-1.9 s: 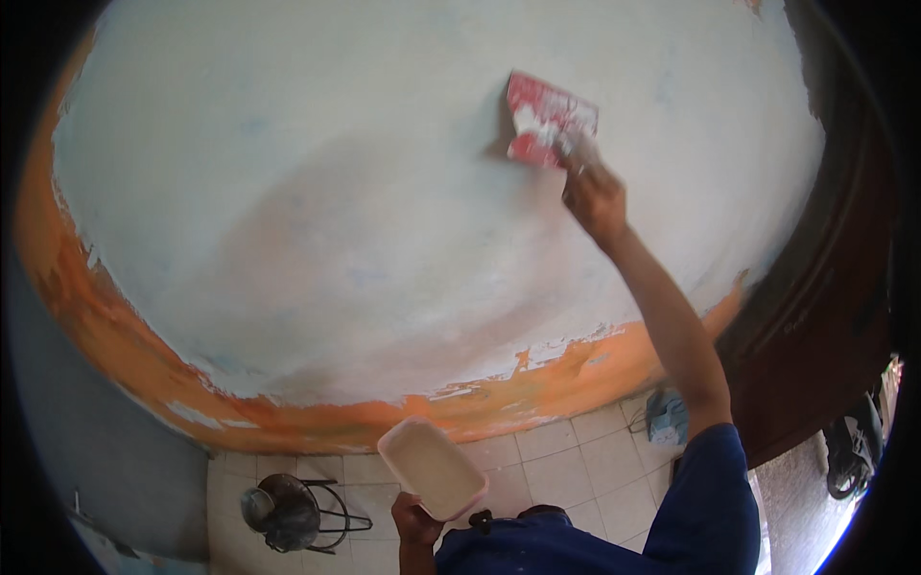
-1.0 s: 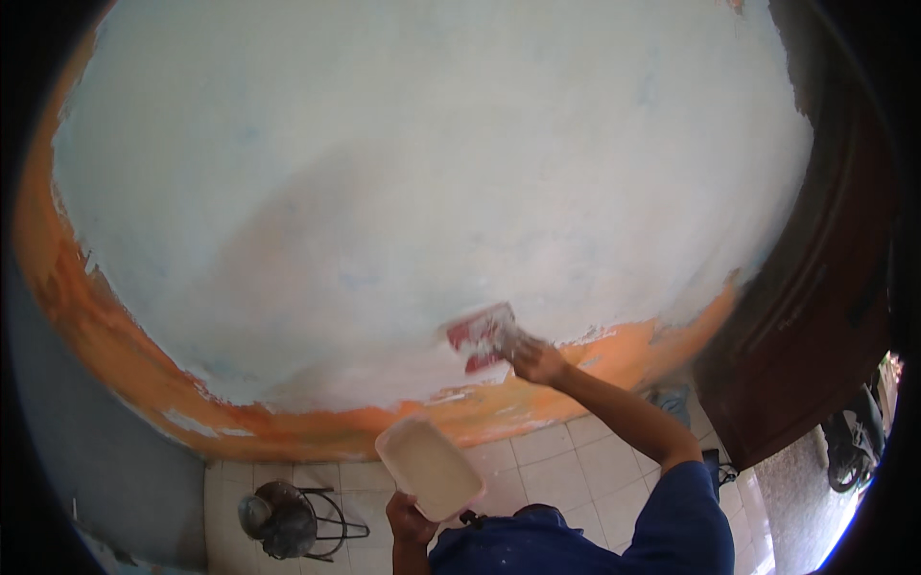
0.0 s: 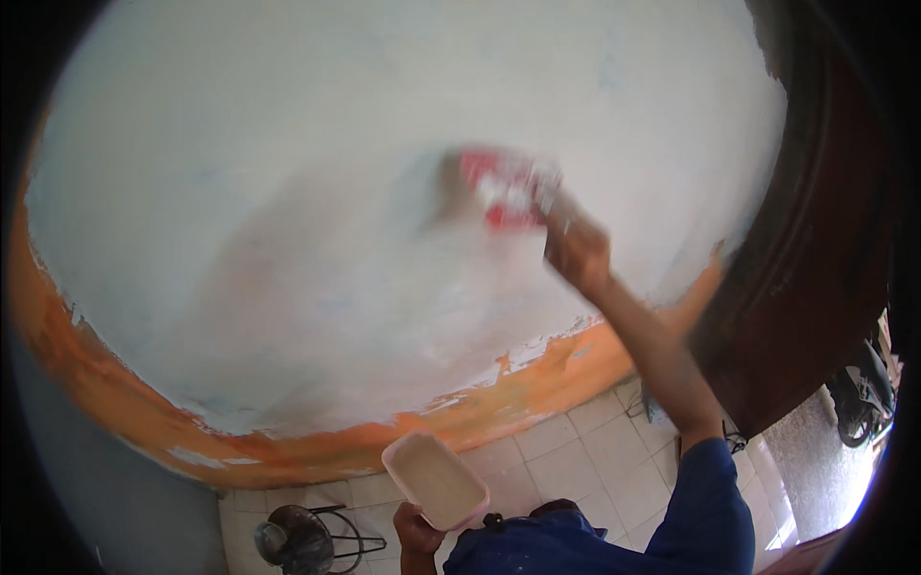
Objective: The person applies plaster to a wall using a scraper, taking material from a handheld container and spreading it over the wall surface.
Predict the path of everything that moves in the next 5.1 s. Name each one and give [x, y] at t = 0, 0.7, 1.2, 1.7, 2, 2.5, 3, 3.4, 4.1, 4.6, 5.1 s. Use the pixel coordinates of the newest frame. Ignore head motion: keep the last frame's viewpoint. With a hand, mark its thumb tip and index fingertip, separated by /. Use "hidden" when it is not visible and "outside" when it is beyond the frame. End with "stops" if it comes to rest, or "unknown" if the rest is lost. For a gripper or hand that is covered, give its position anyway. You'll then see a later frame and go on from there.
red plaster scraper: [508, 187] [566, 361] [601, 381] [634, 376] [625, 368] [610, 386] [637, 365] [674, 336] [664, 355] [662, 343] [676, 321]
pink plastic plaster container: [435, 480] [501, 448] [555, 430] [602, 394] [610, 383] [615, 389] [632, 380] [641, 371] [637, 373] [636, 372] [643, 357]
left hand: [426, 506]/[437, 488] [488, 478]/[497, 455] [540, 457]/[550, 436] [596, 426]/[584, 392] [605, 414]/[595, 383] [609, 418]/[599, 393] [627, 410]/[613, 380] [642, 399]/[622, 372] [640, 401]/[622, 378] [635, 400]/[621, 377] [635, 382]/[634, 363]
right hand: [558, 223]/[539, 199] [587, 383]/[579, 371] [614, 392]/[611, 387] [642, 375]/[648, 375] [636, 379]/[639, 367] [616, 394]/[623, 393] [644, 363]/[642, 363] [684, 338]/[681, 338] [672, 362]/[672, 353] [676, 346]/[665, 340] [689, 330]/[681, 322]

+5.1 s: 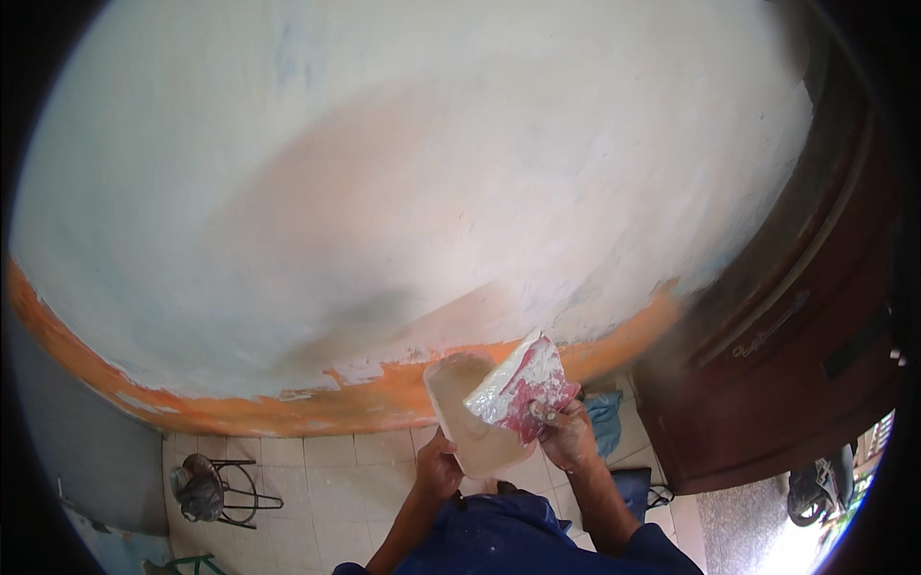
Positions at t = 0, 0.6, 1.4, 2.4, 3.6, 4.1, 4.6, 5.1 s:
red plaster scraper: [524, 388] [538, 357] [526, 42] [493, 231] [498, 147] [547, 30] [470, 266] [471, 195]
pink plastic plaster container: [479, 415] [487, 402] [484, 400] [461, 411] [451, 422] [434, 433] [421, 433] [428, 431]
left hand: [450, 446]/[469, 417] [449, 432]/[477, 405] [451, 429]/[471, 408] [435, 443]/[458, 419] [428, 454]/[448, 429] [413, 463]/[432, 441] [402, 467]/[420, 442] [410, 463]/[430, 439]
right hand: [539, 407]/[533, 391] [556, 376]/[546, 353] [549, 94]/[540, 58] [508, 267]/[502, 240] [508, 193]/[508, 173] [587, 82]/[569, 56] [494, 300]/[484, 278] [484, 240]/[476, 219]

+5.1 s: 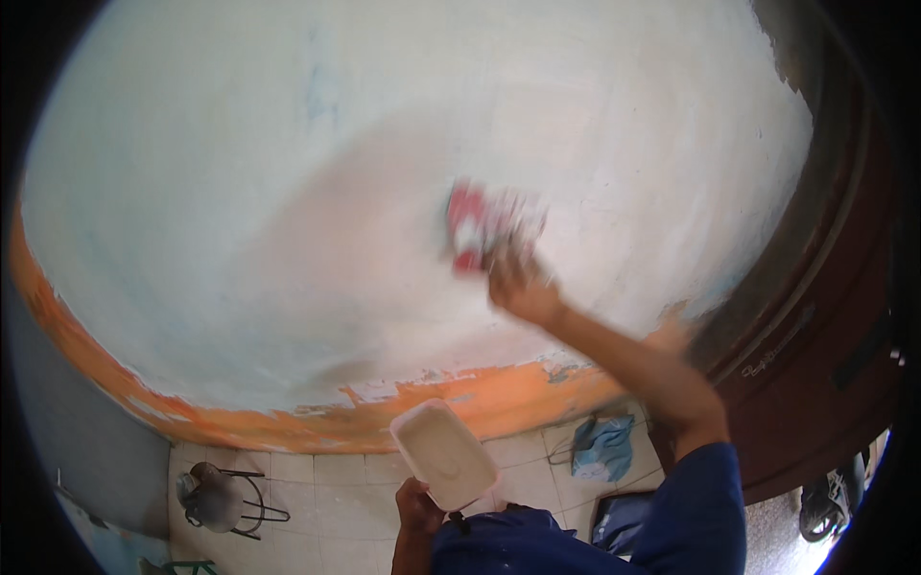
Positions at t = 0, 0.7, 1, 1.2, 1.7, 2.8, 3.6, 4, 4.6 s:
red plaster scraper: [492, 226] [523, 113] [493, 311] [527, 73] [481, 323] [615, 82] [552, 121] [470, 319] [491, 200]
pink plastic plaster container: [443, 454] [423, 463] [424, 462] [420, 465] [423, 462] [435, 454] [419, 461] [415, 465] [409, 462]
left hand: [423, 484]/[444, 462] [402, 489]/[420, 468] [406, 490]/[426, 466] [402, 490]/[428, 465] [403, 493]/[424, 467] [437, 485]/[440, 474] [395, 487]/[417, 465] [393, 492]/[415, 472] [399, 487]/[408, 480]
right hand: [504, 270]/[497, 249] [537, 168]/[528, 145] [510, 346]/[502, 324] [565, 137]/[552, 111] [507, 356]/[495, 339] [640, 128]/[635, 106] [581, 169]/[573, 154] [482, 352]/[476, 340] [534, 198]/[521, 180]

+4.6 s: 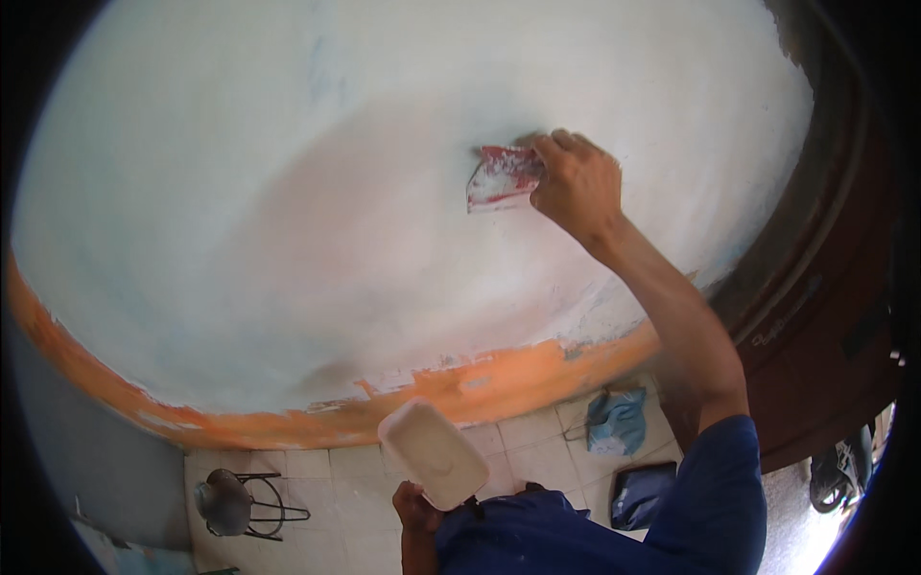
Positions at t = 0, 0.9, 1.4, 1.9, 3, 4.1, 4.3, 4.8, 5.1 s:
red plaster scraper: [504, 177] [492, 321] [500, 263] [510, 239] [497, 306] [474, 325] [473, 342] [489, 273] [540, 169]
left hand: [425, 481]/[433, 473] [418, 490]/[438, 468] [420, 502]/[432, 475] [415, 499]/[425, 481] [413, 497]/[427, 474] [424, 496]/[440, 471] [411, 497]/[427, 476] stops
right hand: [548, 173]/[535, 155] [509, 350]/[505, 347] [512, 295]/[502, 285] [530, 275]/[517, 258] [527, 335]/[515, 326] [497, 344]/[481, 335] [505, 347]/[489, 338] [535, 267]/[526, 253] [594, 183]/[592, 169]

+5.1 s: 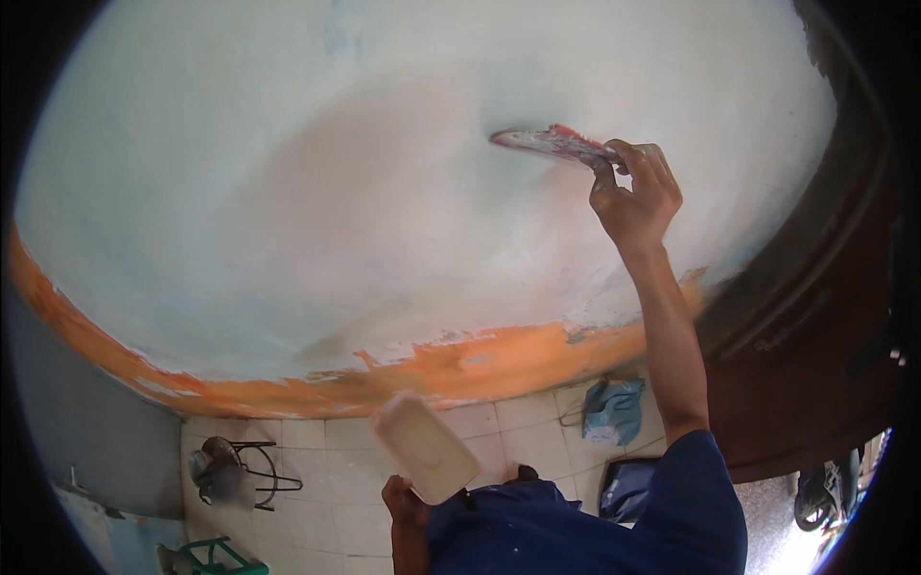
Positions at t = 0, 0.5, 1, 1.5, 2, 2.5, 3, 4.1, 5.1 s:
red plaster scraper: [555, 145] [504, 277] [535, 206] [539, 215] [498, 319] [579, 127] [492, 336] [492, 382] [502, 420]
pink plastic plaster container: [426, 448] [440, 450] [438, 445] [444, 444] [443, 447] [444, 447] [445, 447] [452, 434] [493, 432]
left hand: [405, 480]/[418, 460] [420, 483]/[431, 457] [417, 477]/[435, 452] [422, 476]/[439, 450] [421, 477]/[440, 450] [421, 479]/[438, 453] [422, 476]/[441, 449] [430, 469]/[439, 432] [480, 477]/[473, 427]
right hand: [611, 164]/[610, 149] [528, 306]/[523, 301] [558, 249]/[553, 239] [570, 256]/[567, 238] [526, 337]/[515, 328] [616, 162]/[614, 152] [521, 343]/[513, 341] [504, 402]/[512, 391] [518, 443]/[524, 420]

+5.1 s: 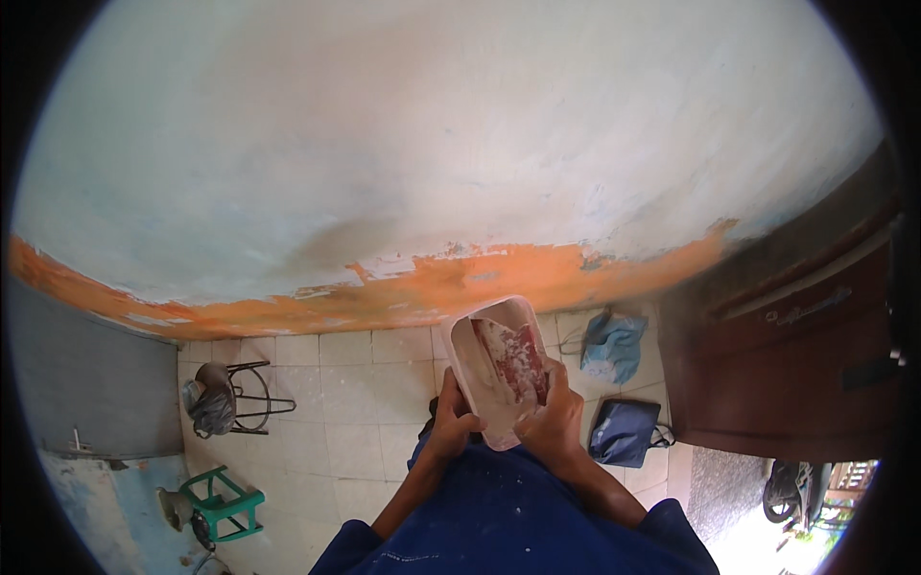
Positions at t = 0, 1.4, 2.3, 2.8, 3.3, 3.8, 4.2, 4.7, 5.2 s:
red plaster scraper: [511, 361] [508, 381] [539, 389] [552, 404] [567, 415] [577, 403] [632, 385] [677, 333] [753, 256]
pink plastic plaster container: [498, 371] [502, 386] [519, 395] [531, 398] [552, 405] [545, 407] [523, 395] [553, 371] [544, 365]
left hand: [479, 424]/[476, 362] [491, 447]/[476, 365] [506, 452]/[490, 379] [512, 449]/[500, 383] [520, 446]/[513, 383] [516, 442]/[507, 379] [477, 432]/[508, 398] [508, 406]/[540, 379] [508, 397]/[508, 395]
right hand: [527, 389]/[536, 363] [518, 396]/[520, 381] [543, 397]/[541, 384] [560, 407]/[557, 397] [579, 418]/[576, 407] [595, 408]/[585, 391] [646, 396]/[628, 367] [686, 358]/[679, 334] [758, 287]/[752, 265]

